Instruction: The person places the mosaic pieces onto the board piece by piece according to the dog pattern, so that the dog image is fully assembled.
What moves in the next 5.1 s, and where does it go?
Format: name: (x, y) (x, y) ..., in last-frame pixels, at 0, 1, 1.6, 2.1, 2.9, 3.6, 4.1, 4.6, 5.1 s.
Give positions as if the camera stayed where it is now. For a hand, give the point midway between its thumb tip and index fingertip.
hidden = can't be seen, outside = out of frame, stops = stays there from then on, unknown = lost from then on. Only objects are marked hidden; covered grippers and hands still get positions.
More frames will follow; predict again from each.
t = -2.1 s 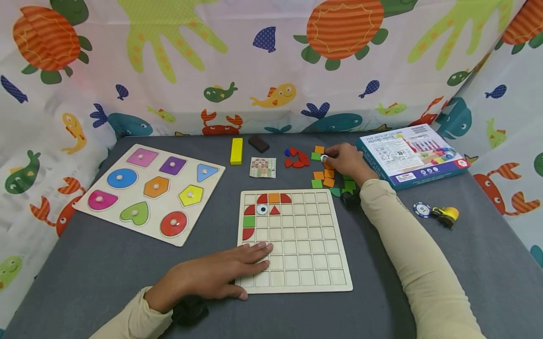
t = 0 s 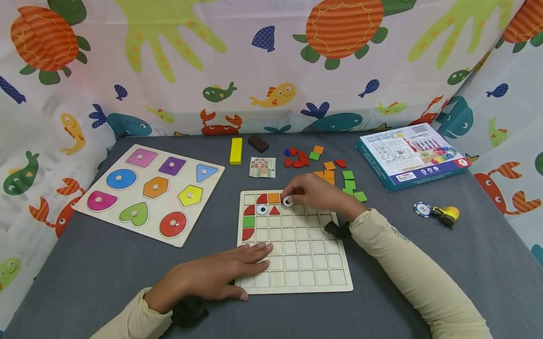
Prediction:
red quarter-circle tile: (341, 163) (341, 163) (341, 163) (341, 163) (341, 159) (310, 171) (279, 198) (261, 218) (261, 224)
right hand: (288, 199) (286, 202) (316, 173) (338, 163) (344, 156) (311, 170) (280, 195) (264, 215) (262, 219)

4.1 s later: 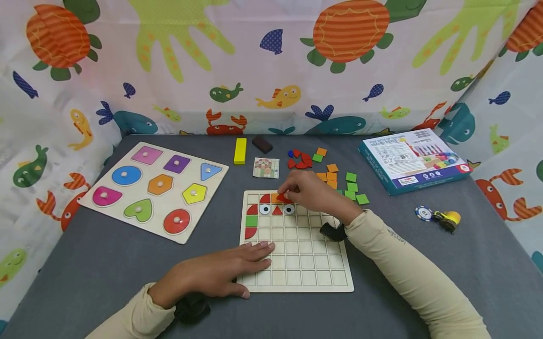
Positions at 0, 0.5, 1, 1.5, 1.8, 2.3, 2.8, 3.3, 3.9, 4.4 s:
red quarter-circle tile: (283, 198) (265, 217) (265, 223) stops
red quarter-circle tile: (307, 159) (307, 159) (307, 159) (307, 159) (307, 159) (305, 158) (304, 158) (311, 165) (305, 183) (279, 209)
right hand: (284, 195) (267, 214) (266, 219) (268, 212) (281, 188) (309, 161) (308, 164) (311, 167) (303, 181) (281, 205)

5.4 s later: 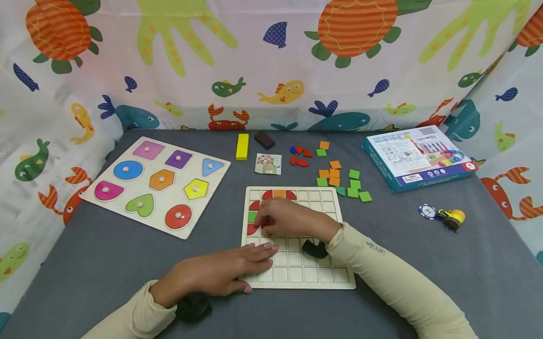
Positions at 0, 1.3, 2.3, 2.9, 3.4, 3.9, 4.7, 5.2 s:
orange square tile: (335, 165) hidden (334, 165) (309, 183) (292, 208) (281, 229) stops
right hand: (263, 228) (319, 171) (333, 165) (310, 178) (292, 205) (279, 224) (280, 212) (295, 171)

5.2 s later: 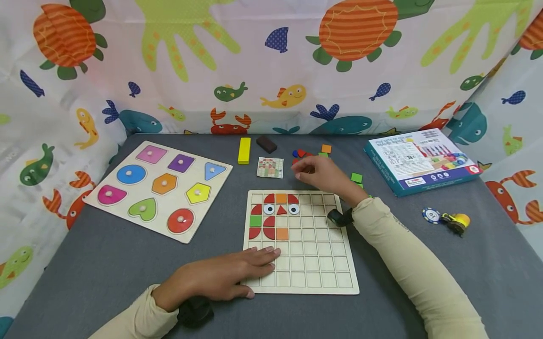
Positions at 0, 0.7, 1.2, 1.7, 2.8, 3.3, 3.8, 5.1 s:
red quarter-circle tile: (304, 167) (304, 168) (303, 166) (305, 173) (296, 215) (294, 223) stops
right hand: (297, 175) (302, 170) (302, 166) (304, 172) (295, 212) (292, 220) (293, 209) (295, 161)

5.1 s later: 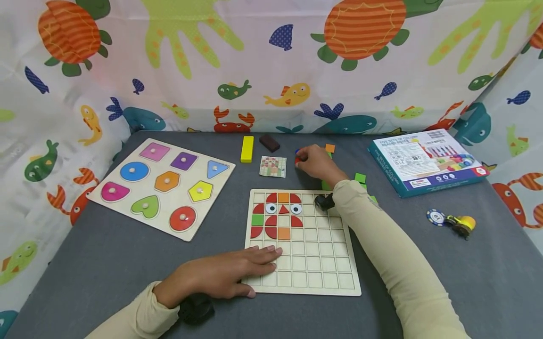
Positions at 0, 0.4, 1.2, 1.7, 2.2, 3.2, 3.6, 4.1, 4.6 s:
red quarter-circle tile: (298, 163) (298, 163) (302, 168) (303, 186) (297, 222) (297, 234) stops
right hand: (298, 160) (299, 164) (304, 165) (303, 183) (297, 218) (295, 224) (313, 199) (330, 182) (328, 182)

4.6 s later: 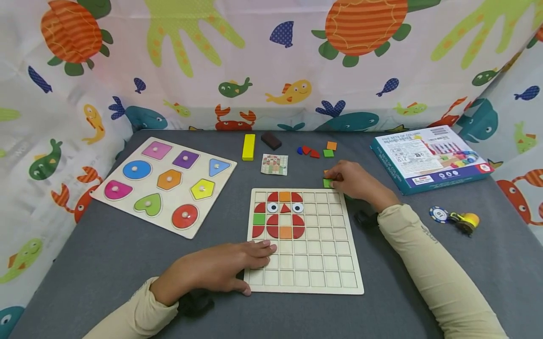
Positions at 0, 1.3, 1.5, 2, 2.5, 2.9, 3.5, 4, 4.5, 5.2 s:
green square tile: (327, 183) (290, 227) (287, 240) (286, 246) stops
green square tile: (373, 198) (373, 198) (373, 198) (373, 198) (373, 198) (375, 199) (376, 199) (376, 200) (352, 206) (322, 222)
right hand: (330, 180) (292, 224) (288, 235) (287, 241) (310, 213) (340, 200) (370, 197) (368, 199) (351, 202) (322, 218)

